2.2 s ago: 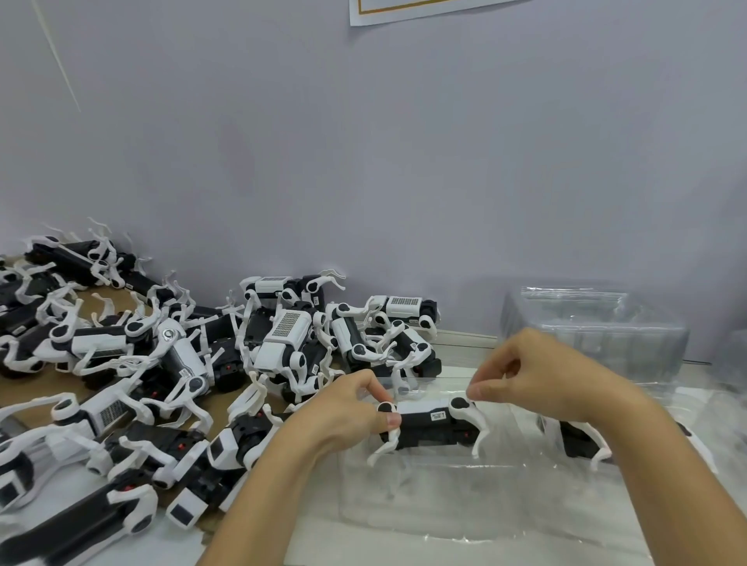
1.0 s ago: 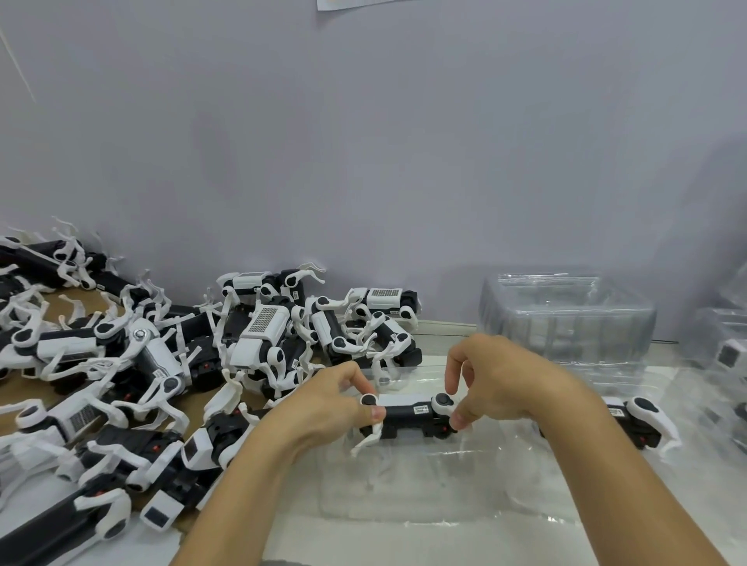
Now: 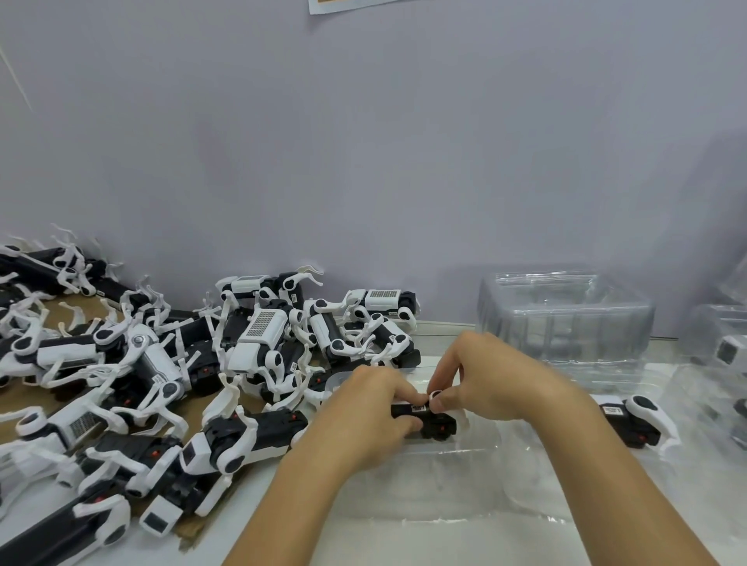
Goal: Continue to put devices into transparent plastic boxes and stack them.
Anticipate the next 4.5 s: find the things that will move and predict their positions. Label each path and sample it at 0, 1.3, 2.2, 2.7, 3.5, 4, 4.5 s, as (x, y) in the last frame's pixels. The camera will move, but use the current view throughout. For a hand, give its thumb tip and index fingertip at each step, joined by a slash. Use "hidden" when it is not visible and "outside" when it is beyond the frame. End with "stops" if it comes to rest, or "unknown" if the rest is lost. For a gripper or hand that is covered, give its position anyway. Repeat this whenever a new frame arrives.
black and white robot dog toy: (414, 419) (410, 417) (410, 413) (404, 335) (407, 325) (388, 293) (377, 296)
clear plastic tray: (411, 461) (411, 461) (414, 444) (419, 346) (421, 337) (368, 287) (362, 294)
left hand: (422, 417)/(432, 396) (413, 415)/(412, 367) (416, 468)/(417, 393) (423, 404)/(411, 314) (429, 391)/(410, 310) (365, 303)/(387, 292) (338, 303)/(376, 300)
right hand: (424, 401)/(421, 393) (407, 405)/(399, 359) (425, 352)/(419, 338) (437, 309)/(438, 269) (476, 273)/(464, 247) (436, 298)/(433, 293) (404, 322)/(409, 307)

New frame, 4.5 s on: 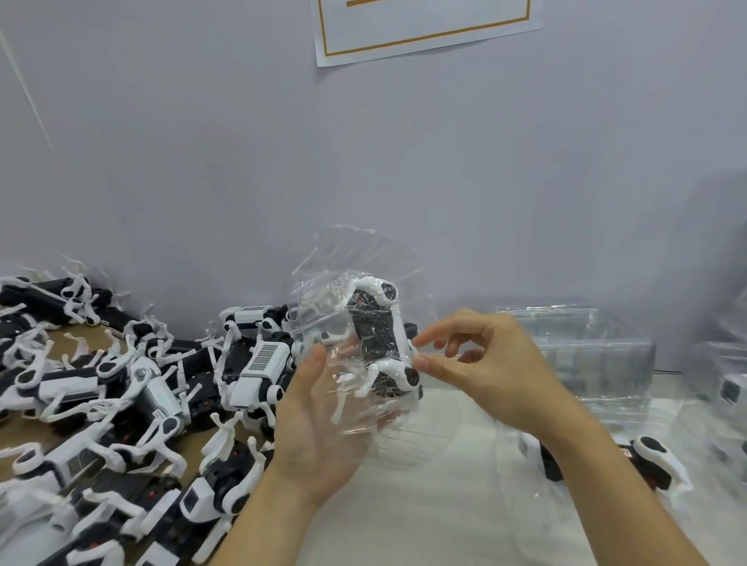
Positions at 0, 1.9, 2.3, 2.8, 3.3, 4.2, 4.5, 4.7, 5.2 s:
black and white robot dog toy: (379, 335) hidden (633, 386) stops
clear plastic tray: (364, 333) hidden (596, 418) stops

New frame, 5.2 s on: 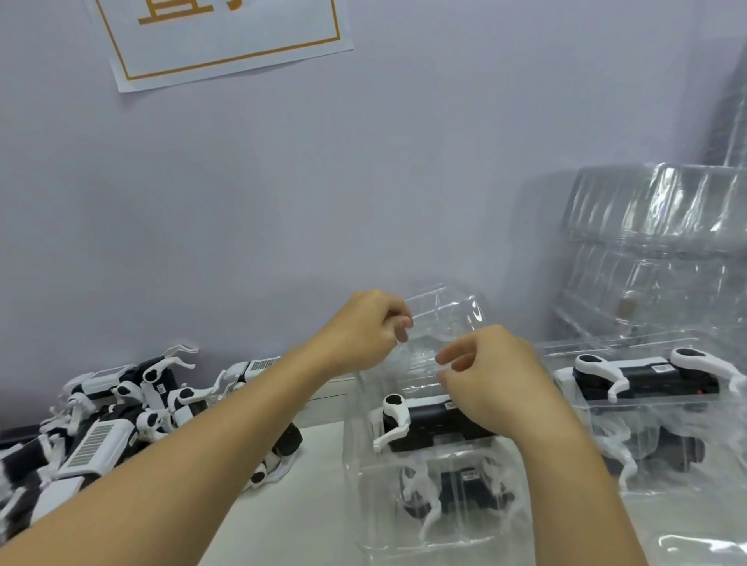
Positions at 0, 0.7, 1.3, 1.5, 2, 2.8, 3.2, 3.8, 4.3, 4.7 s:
clear plastic tray: (430, 327) (313, 280) (195, 473) (201, 519) (242, 562) outside stops
black and white robot dog toy: (282, 441) (282, 441) (282, 441) (282, 441) (282, 441) (282, 441) (255, 421) (283, 399) (266, 369) (235, 337)
left hand: (401, 316)/(411, 330) (270, 266)/(291, 274) (132, 465)/(160, 475) (154, 503)/(170, 513) outside (246, 485)/(247, 474) (237, 451)/(234, 430) (270, 423)/(272, 416) (247, 382)/(247, 390) (212, 391)/(206, 393)
right hand: (444, 369)/(433, 353) (453, 337)/(435, 335) (368, 315)/(342, 321) (348, 320)/(322, 329) (304, 342)/(275, 351) (249, 500)/(242, 487) (274, 469)/(260, 475) (279, 410)/(254, 375) (268, 391)/(249, 368) (175, 366)/(198, 356)

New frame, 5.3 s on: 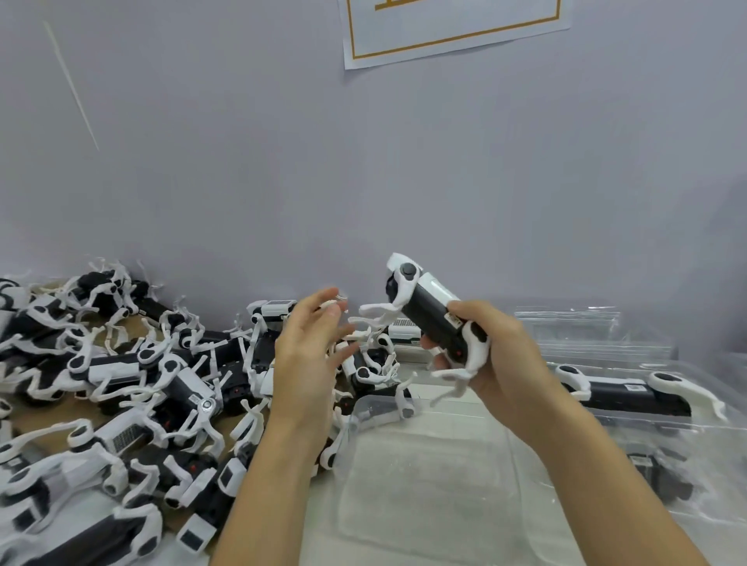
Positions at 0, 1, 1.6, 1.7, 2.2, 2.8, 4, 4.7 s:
clear plastic tray: (426, 478) (426, 478) (426, 486) stops
black and white robot dog toy: (432, 313) (409, 332) (407, 359) (404, 372) (414, 389) (394, 419) (405, 427) (407, 434)
left hand: (338, 306)/(345, 290) (380, 319)/(386, 294) (366, 404)/(391, 396) (365, 415)/(390, 408) (371, 399)/(391, 396) (360, 409)/(400, 401) (377, 396)/(386, 394) (384, 408)/(386, 391)
right hand: (442, 308)/(426, 323) (405, 351)/(396, 319) (415, 364)/(388, 321) (411, 375)/(382, 331) (426, 399)/(394, 368) (401, 413)/(396, 406) (398, 435)/(389, 408) (395, 441)/(390, 410)

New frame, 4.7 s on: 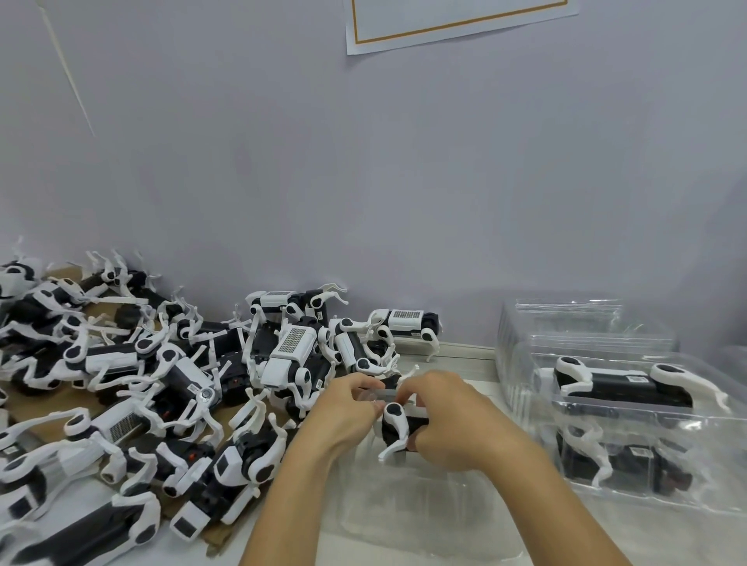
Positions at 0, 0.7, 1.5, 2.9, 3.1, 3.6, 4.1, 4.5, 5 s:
black and white robot dog toy: (409, 424) (409, 435) (431, 440) (442, 434) (437, 438) (432, 442) (429, 440) stops
left hand: (384, 399)/(386, 382) (379, 413)/(383, 385) (368, 407)/(383, 389) (454, 441)/(441, 408) (451, 439)/(444, 411) (420, 419)/(423, 411) (410, 404)/(405, 413) (411, 423)/(399, 412) (402, 408)/(393, 376)
right hand: (396, 431)/(390, 401) (403, 444)/(395, 404) (444, 414)/(429, 384) (463, 402)/(446, 386) (456, 421)/(444, 408) (471, 419)/(449, 408) (469, 443)/(449, 419) (458, 435)/(438, 409) (433, 411)/(425, 384)

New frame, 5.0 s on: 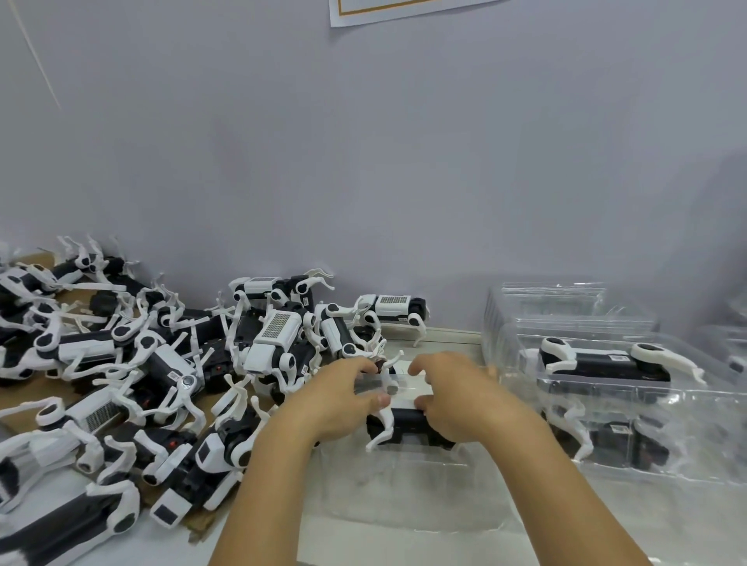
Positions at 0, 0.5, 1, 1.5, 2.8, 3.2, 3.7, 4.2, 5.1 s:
black and white robot dog toy: (603, 363) (603, 363) (603, 363) (603, 363) (603, 363) (603, 363) (603, 363) (591, 352) outside
clear plastic tray: (610, 387) (610, 387) (610, 387) (610, 387) (610, 387) (610, 387) (610, 387) (601, 371) outside
clear plastic tray: (414, 463) (416, 460) (416, 420) stops
clear plastic tray: hidden (743, 369) (743, 369) outside outside outside outside outside outside
left hand: (389, 392)/(379, 361) (391, 376)/(390, 368) (599, 419)/(584, 344) (595, 422)/(588, 357) (584, 427)/(588, 362) (588, 428)/(605, 366) (590, 428)/(607, 364) (560, 391)/(589, 356) outside
right hand: (419, 394)/(412, 367) (388, 342)/(374, 319) (520, 276)/(506, 264) outside/(721, 325) outside outside outside (698, 390)/(678, 324) outside

